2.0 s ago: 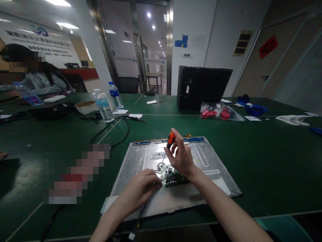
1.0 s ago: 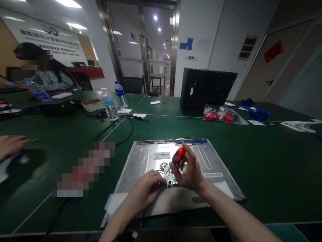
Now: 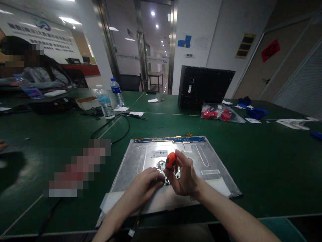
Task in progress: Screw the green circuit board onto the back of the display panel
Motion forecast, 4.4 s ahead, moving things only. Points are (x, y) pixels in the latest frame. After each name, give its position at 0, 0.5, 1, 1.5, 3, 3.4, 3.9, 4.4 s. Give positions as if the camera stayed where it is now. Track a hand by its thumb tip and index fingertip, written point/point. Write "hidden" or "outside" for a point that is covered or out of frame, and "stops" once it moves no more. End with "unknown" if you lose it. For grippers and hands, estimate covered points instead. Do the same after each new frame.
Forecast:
right hand: (169, 172)/(177, 152) (167, 172)/(172, 152) (166, 171)/(169, 151) (161, 174)/(166, 151) (163, 172)/(167, 151) (163, 172)/(167, 151) (165, 169)/(168, 148) (163, 172)/(168, 147)

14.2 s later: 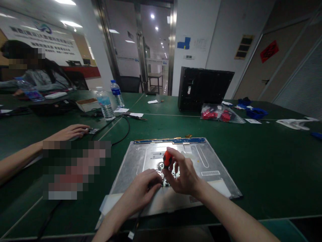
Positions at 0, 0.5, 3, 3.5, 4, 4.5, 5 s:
orange and black screwdriver: (167, 161) (169, 163) hidden hidden hidden (168, 150) (169, 158)

